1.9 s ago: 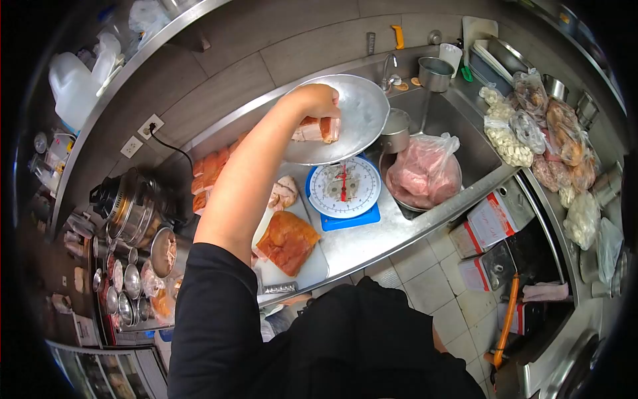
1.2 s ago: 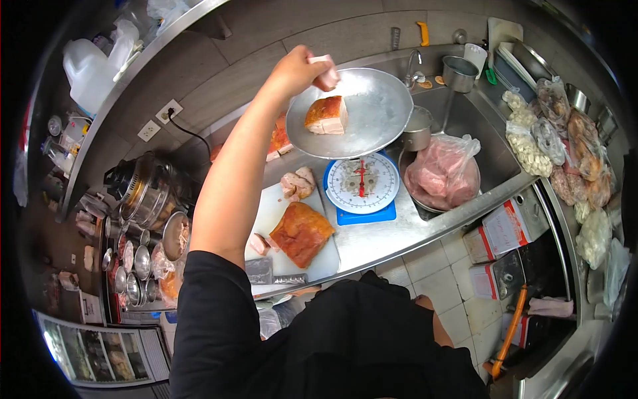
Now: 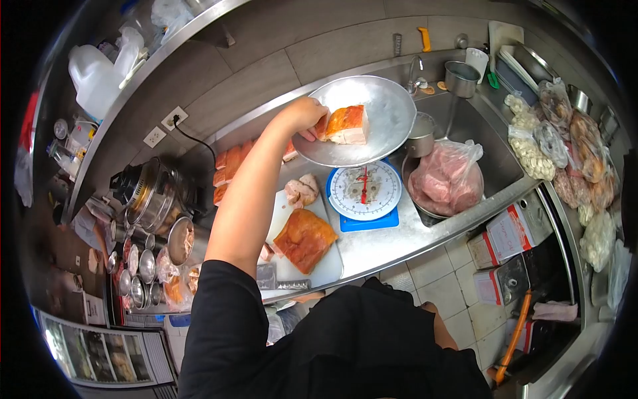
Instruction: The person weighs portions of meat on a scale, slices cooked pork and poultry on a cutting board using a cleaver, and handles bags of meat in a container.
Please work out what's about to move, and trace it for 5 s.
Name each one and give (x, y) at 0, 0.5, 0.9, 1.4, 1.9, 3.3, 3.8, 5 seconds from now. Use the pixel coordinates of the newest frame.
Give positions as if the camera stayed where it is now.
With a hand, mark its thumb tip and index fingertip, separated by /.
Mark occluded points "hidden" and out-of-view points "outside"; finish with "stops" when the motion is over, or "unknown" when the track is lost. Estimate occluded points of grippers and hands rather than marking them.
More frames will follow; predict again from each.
steel cleaver: (271, 278) (271, 278) (271, 278) (271, 278) (271, 278) (271, 278) (223, 274) (298, 248)
roast pork belly block: (347, 124) (347, 124) (351, 128) (347, 117) (240, 160) (235, 191) stops
small roast pork slice: (319, 126) (319, 125) (326, 135) (274, 155) (238, 171) hidden hidden hidden
small pink pork chunk: (265, 252) (265, 252) (265, 252) (265, 252) (265, 252) (262, 251) (275, 219) (269, 209)
left hand: (328, 107)/(326, 113) (337, 98)/(323, 111) (369, 108)/(326, 92) (354, 111)/(335, 100) (240, 156)/(237, 150) (250, 255)/(253, 239) (267, 226)/(265, 211) (259, 212)/(258, 213)
right hand: (417, 305)/(420, 305) (417, 302)/(419, 304) (419, 304)/(421, 307) (420, 300)/(424, 301) (422, 307)/(427, 307) (320, 305)/(322, 304) (285, 287)/(283, 280) (348, 293)/(354, 289)

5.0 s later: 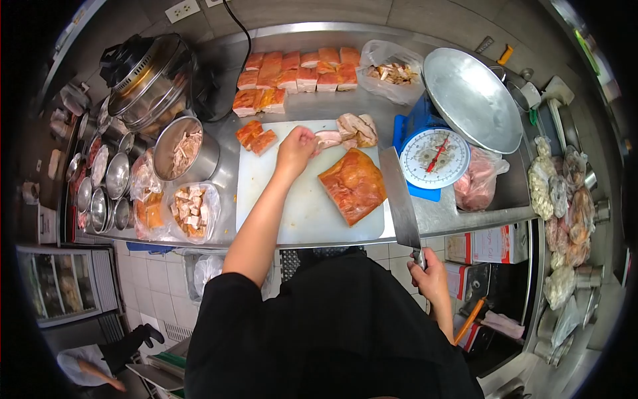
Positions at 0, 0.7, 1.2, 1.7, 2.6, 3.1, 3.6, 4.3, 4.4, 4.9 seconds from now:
steel cleaver: (401, 204) (411, 209) (410, 208) (402, 200) (397, 204) (425, 205) (418, 205) (402, 198) (406, 198) (422, 212)
pair of roast pork pieces: (256, 138) (256, 138) (256, 138) (256, 138) (331, 90) (470, 97) (456, 95) stops
small pink pork chunk: (327, 139) (329, 138) (328, 145) (291, 155) (282, 176) (282, 176) (282, 176) (301, 171) (313, 157) (499, 120)
left hand: (317, 138)/(314, 139) (330, 142)/(320, 132) (325, 150)/(317, 142) (294, 159)/(288, 150) (337, 101)/(336, 67) (475, 111)/(464, 75) (389, 83)/(375, 57) (294, 180)/(295, 158) (307, 169)/(310, 140) (491, 104)/(509, 108)
right hand: (409, 261)/(413, 257) (409, 264)/(412, 261) (408, 262)/(411, 259) (405, 256)/(408, 252) (396, 265)/(401, 259) (428, 260)/(431, 250) (425, 255)/(426, 247) (408, 251)/(411, 243) (411, 253)/(414, 245) (423, 264)/(425, 252)

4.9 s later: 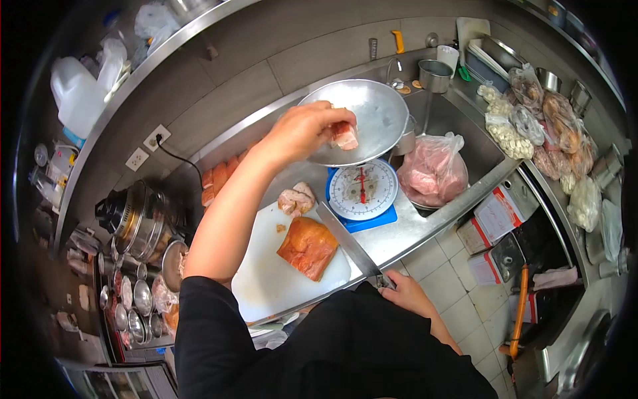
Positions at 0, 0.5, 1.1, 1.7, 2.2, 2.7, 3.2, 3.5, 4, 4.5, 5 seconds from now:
steel cleaver: (350, 245) (366, 238) (361, 244) (365, 240) (367, 243) (368, 238) (356, 248) (358, 248) (364, 244) (353, 243) (357, 246)
pair of roast pork pieces: (334, 129) (334, 129) (334, 129) (343, 124) (339, 121) (209, 138) (254, 189) (255, 191) (253, 190) (251, 194) (246, 196)
small pink pork chunk: (344, 135) (351, 128) (315, 111) hidden hidden hidden hidden hidden hidden (268, 185) (268, 185)
left hand: (325, 129)/(345, 117) (339, 131)/(356, 134) (325, 107)/(325, 88) (346, 146)/(339, 112) (345, 136)/(339, 108) (212, 140)/(217, 125) (267, 186)/(248, 181) (270, 186)/(246, 183) (269, 182)/(243, 181) (256, 199)/(255, 199) (278, 191)/(279, 181)
right hand: (380, 287)/(383, 276) (393, 283)/(394, 272) (391, 286)/(395, 277) (395, 280)/(397, 271) (399, 280)/(401, 272) (397, 279)/(400, 271) (378, 290)/(384, 284) (379, 291)/(384, 286) (385, 288)/(391, 282) (379, 284)/(384, 278) (379, 287)/(384, 283)

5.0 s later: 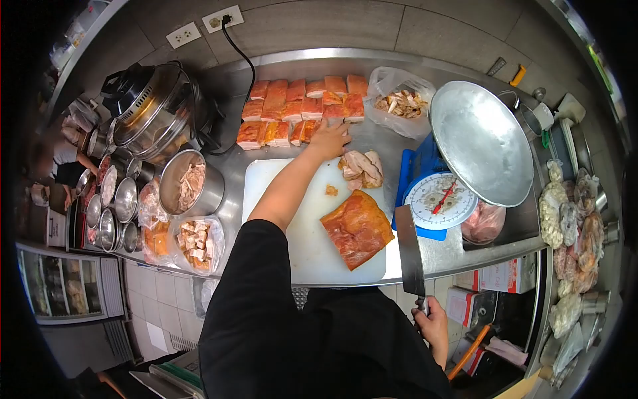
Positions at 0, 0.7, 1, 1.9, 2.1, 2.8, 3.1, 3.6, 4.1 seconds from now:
steel cleaver: (411, 256) (408, 251) (410, 252) (406, 230) (414, 231) (347, 248) stops
large roast pork slab: (357, 229) (357, 229) (357, 229) (357, 229) (357, 227) (285, 247) (288, 242) (286, 245) (284, 246)
left hand: (345, 147)/(350, 137) (332, 136)/(333, 128) (333, 136)/(332, 125) (247, 238)/(244, 218) (382, 241)/(379, 227) (262, 230)/(265, 218) (247, 219)/(257, 214) (231, 215)/(259, 211) (233, 216)/(260, 214)
right hand: (414, 307)/(418, 305) (413, 302)/(417, 298) (414, 303)/(418, 299) (423, 284)/(424, 279) (430, 283)/(433, 277) (364, 296)/(369, 289) (357, 295)/(363, 288) (365, 292)/(371, 285) (364, 292)/(369, 286)

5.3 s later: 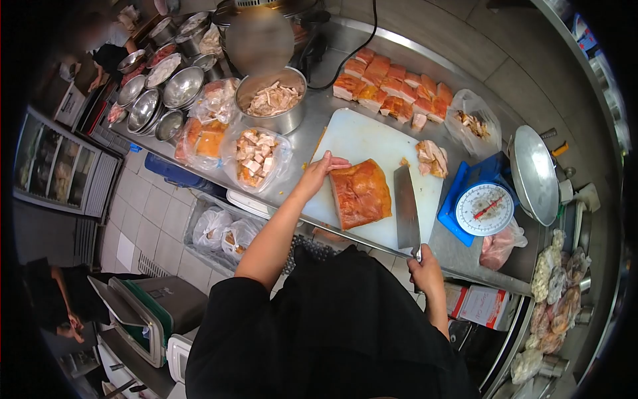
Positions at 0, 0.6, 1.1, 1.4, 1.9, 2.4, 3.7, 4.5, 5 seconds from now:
steel cleaver: (408, 212) (376, 191) (374, 192) (374, 192) (374, 196) (372, 198) (373, 195) (370, 185) (356, 158)
left hand: (328, 147)/(346, 161) (328, 150)/(347, 160) (331, 151)/(347, 160) (350, 167)/(353, 163) (350, 168)/(353, 165) (350, 168)/(353, 165) (342, 161)/(342, 156) (351, 198)/(344, 172) (352, 196)/(344, 171)
right hand: (410, 258)/(415, 254) (391, 245)/(402, 240) (389, 245)/(399, 237) (391, 244)/(400, 239) (388, 248)/(397, 242) (380, 250)/(389, 241) (383, 248)/(392, 238) (383, 235)/(393, 224) (369, 197)/(377, 189)

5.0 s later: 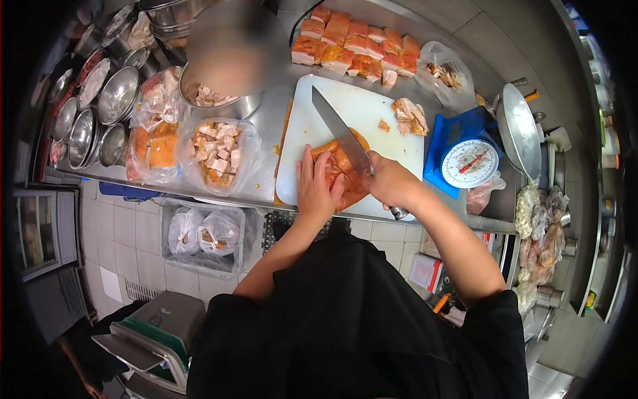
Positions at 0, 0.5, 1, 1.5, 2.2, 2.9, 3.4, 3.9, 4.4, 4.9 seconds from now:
steel cleaver: (344, 137) (346, 142) (336, 132) (350, 158) (343, 147) (369, 153) (360, 164) (383, 144) (386, 145) (379, 163)
large roast pork slab: (341, 170) (343, 169) (340, 172) (344, 168) (348, 161) (404, 152) stops
thick roast pork strip: hidden hidden hidden hidden hidden (342, 166) (324, 160) (310, 149) (333, 157) (324, 155)
left hand: (342, 176)/(328, 150) (341, 175)/(326, 148) (341, 174)/(325, 148) (341, 173)/(325, 147) (339, 172)/(321, 146) (361, 179)/(337, 151) (319, 189)/(326, 148) (296, 173)/(304, 116) (320, 172)/(339, 139) (343, 139)/(340, 136)
right hand: (368, 179)/(373, 167) (375, 184)/(375, 173) (358, 172)/(363, 166) (375, 199)/(377, 190) (364, 190)/(365, 178) (389, 189)/(386, 187) (382, 204)/(381, 187) (394, 192)/(394, 173) (393, 191)/(397, 181) (399, 213)/(401, 203)

